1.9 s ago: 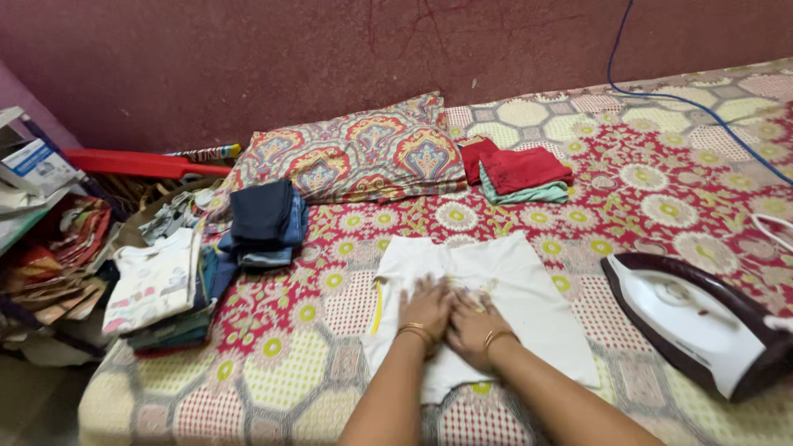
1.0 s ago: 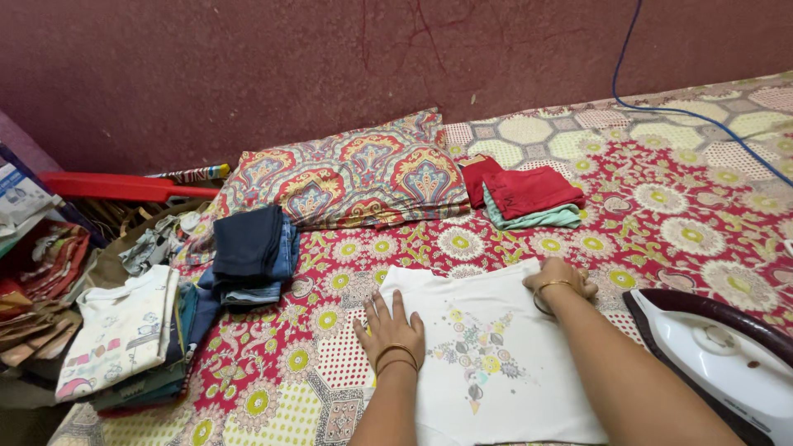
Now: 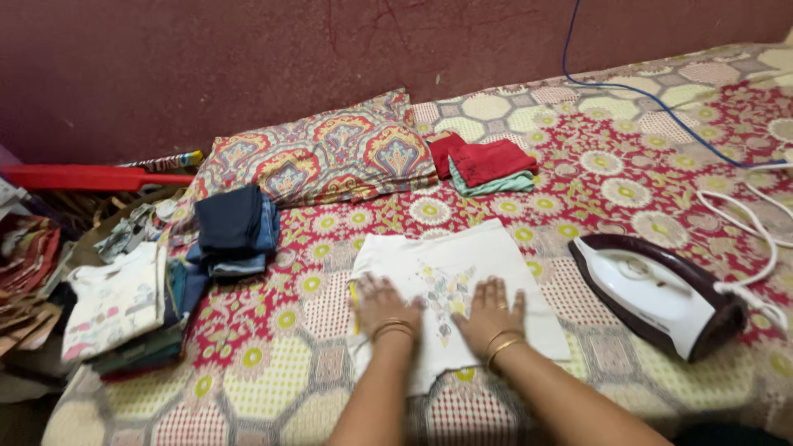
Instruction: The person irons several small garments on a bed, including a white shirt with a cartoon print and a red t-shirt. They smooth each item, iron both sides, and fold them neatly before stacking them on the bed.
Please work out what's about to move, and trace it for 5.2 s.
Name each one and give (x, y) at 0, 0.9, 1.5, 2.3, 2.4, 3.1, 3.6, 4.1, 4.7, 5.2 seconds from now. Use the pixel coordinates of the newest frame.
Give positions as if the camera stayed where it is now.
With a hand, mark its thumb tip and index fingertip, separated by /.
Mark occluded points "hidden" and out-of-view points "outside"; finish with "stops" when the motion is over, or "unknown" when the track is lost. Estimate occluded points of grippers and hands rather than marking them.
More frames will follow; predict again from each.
white t-shirt with star print: (449, 300) (459, 318) (446, 310) stops
white and maroon electric iron: (657, 294) (632, 287) (535, 339) (402, 348) (404, 355) (422, 392) (515, 323) (540, 337) (425, 282) (414, 264)
left hand: (420, 298)/(384, 278) (389, 376)/(368, 359) (398, 385)/(401, 388) (310, 373)/(325, 383) (311, 373)/(325, 383) (311, 372)/(324, 382) (308, 373)/(319, 381) (405, 347)/(399, 327) (384, 359)/(379, 336) (381, 365)/(378, 340)
right hand: (459, 311)/(485, 277) (620, 269)/(634, 251) (527, 327)/(524, 307) (388, 329)/(387, 315) (391, 346)/(391, 328) (415, 368)/(409, 357) (523, 289)/(520, 281) (535, 321)/(535, 303) (426, 254)/(420, 247) (415, 245)/(406, 238)

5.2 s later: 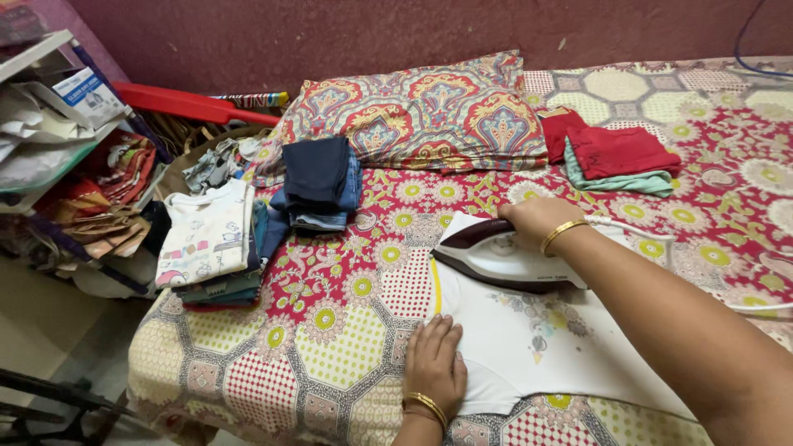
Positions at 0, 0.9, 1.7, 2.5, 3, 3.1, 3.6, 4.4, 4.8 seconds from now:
white and maroon electric iron: (511, 256) (650, 258) (517, 244) (493, 273) (657, 261) (644, 259) (492, 256) (621, 383) (766, 340)
left hand: (457, 356)/(456, 329) (456, 238)/(438, 244) (412, 257)/(403, 248) (434, 319)/(434, 310) (431, 317)/(432, 308) (432, 317)/(432, 307) (430, 317)/(431, 307) (428, 331)/(426, 314) (428, 370)/(430, 348)
right hand: (518, 235)/(507, 225) (660, 235)/(654, 222) (525, 206)/(521, 205) (501, 248)/(499, 241) (676, 234)/(677, 222) (655, 241)/(654, 225) (498, 239)/(497, 228) (645, 362)/(637, 356) outside

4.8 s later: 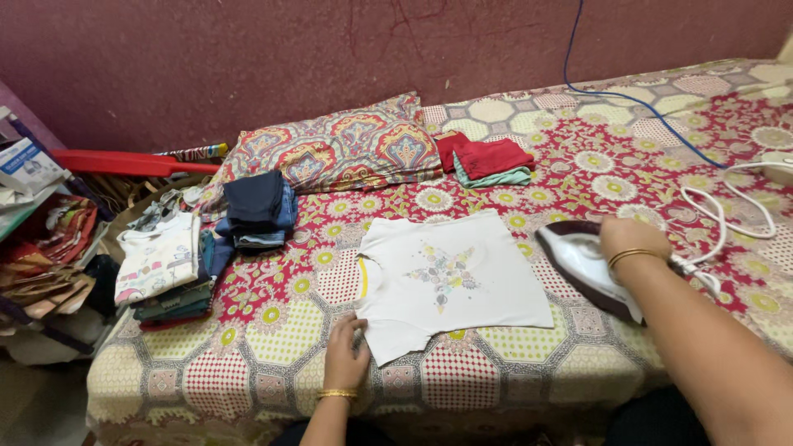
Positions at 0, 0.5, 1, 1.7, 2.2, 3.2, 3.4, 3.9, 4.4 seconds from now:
white t-shirt with star print: (450, 278) (447, 280) (452, 266) (448, 301) (440, 287) (433, 271) (433, 270) (434, 264) (433, 274)
white and maroon electric iron: (595, 266) (615, 267) (615, 267) (615, 267) (615, 267) (615, 267) (615, 267) (615, 267) (598, 265)
left hand: (363, 340)/(362, 322) (368, 332)/(369, 324) (348, 294)/(349, 293) (348, 248)/(348, 250) (355, 241)/(352, 242) (395, 232)/(383, 215) (397, 241)/(380, 224) (410, 321)/(369, 294) (373, 325)/(352, 304)
right hand: (609, 229)/(608, 228) (497, 341)/(500, 301) (558, 258)/(550, 243) (528, 234)/(519, 219) (495, 224)/(492, 219) (458, 235)/(467, 214) (456, 236)/(471, 213) (489, 305)/(502, 272) (597, 241)/(609, 230)

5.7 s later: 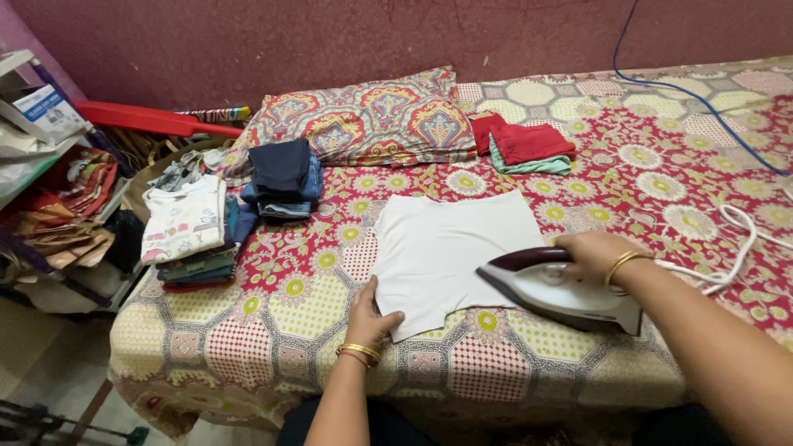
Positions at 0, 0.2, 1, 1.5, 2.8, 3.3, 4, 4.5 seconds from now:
white and maroon electric iron: (564, 290) (503, 284) (434, 318) (506, 280) (430, 211) (431, 215) (423, 238) (445, 261)
left hand: (402, 316)/(372, 277) (399, 321)/(371, 280) (337, 313)/(330, 288) (366, 288)/(364, 273) (398, 300)/(383, 270) stops
right hand: (560, 269)/(562, 256) (502, 270)/(507, 256) (423, 312)/(432, 290) (518, 250)/(519, 248) (436, 178)/(436, 178) (433, 195)/(437, 188) (430, 207)/(430, 206) (445, 242)/(449, 234)

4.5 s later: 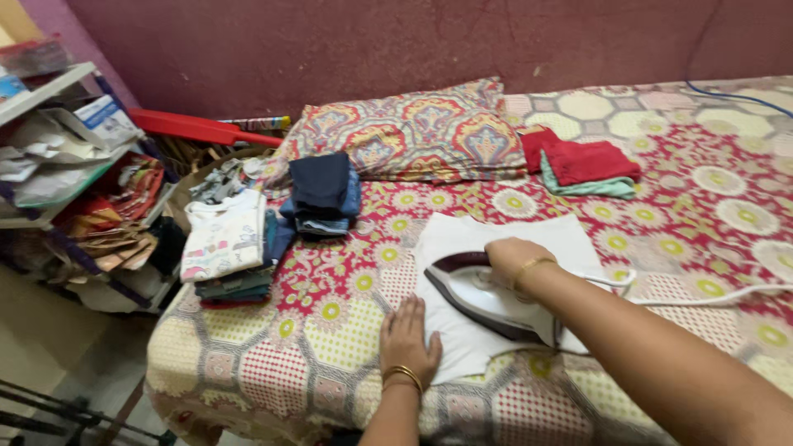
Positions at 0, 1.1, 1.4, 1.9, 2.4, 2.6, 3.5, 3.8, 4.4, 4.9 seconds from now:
white t-shirt with star print: (511, 285) (511, 285) (511, 285) (511, 285) (511, 285) (511, 285) (529, 324) (525, 330) (520, 306) (515, 305)
white and maroon electric iron: (492, 297) (576, 235) (523, 231) (563, 316) (624, 337) (715, 311) (761, 318) stops
left hand: (435, 333)/(417, 299) (431, 332)/(417, 298) (430, 335)/(418, 300) (428, 328)/(414, 296) (424, 353)/(407, 322) (421, 360)/(401, 328) (431, 394)/(426, 349) (436, 376)/(438, 364) (406, 323)/(397, 319) (419, 329)/(418, 329)
right hand: (493, 277)/(497, 267) (585, 219)/(578, 204) (530, 216)/(527, 203) (567, 305)/(564, 287) (637, 311)/(645, 305) (752, 276)/(749, 273) (648, 386)/(645, 372) (651, 379)/(641, 363) (623, 344)/(618, 327) (622, 348)/(616, 325)

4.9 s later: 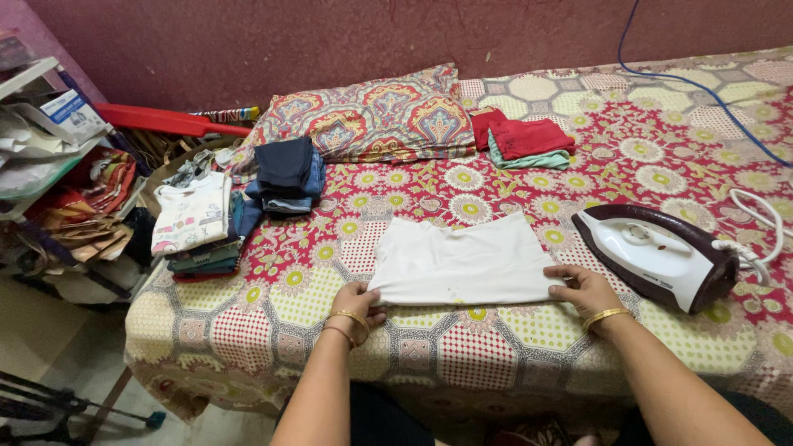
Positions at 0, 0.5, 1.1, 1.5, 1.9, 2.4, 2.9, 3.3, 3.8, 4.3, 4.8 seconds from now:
white t-shirt with star print: (458, 263) (454, 276) (459, 278) (460, 277) (457, 282) (454, 283) (458, 292) (454, 296) (460, 294) (449, 293) (412, 301)
left hand: (378, 292)/(378, 293) (369, 314)/(354, 304) (441, 321)/(418, 288) (409, 267)/(378, 248) (393, 260)/(361, 248) (386, 242)/(386, 236) (372, 287)/(374, 278) (384, 282)/(393, 278) (392, 290)/(376, 263) (351, 275)/(376, 270) (370, 281)/(384, 274)
right hand: (549, 292)/(545, 274) (541, 304)/(538, 287) (482, 326)/(490, 285) (462, 319)/(458, 286) (504, 253)/(516, 225) (511, 242)/(508, 229) (547, 275)/(541, 262) (514, 280)/(511, 271) (522, 280)/(544, 256) (509, 272)/(519, 258) (422, 264)/(421, 258)

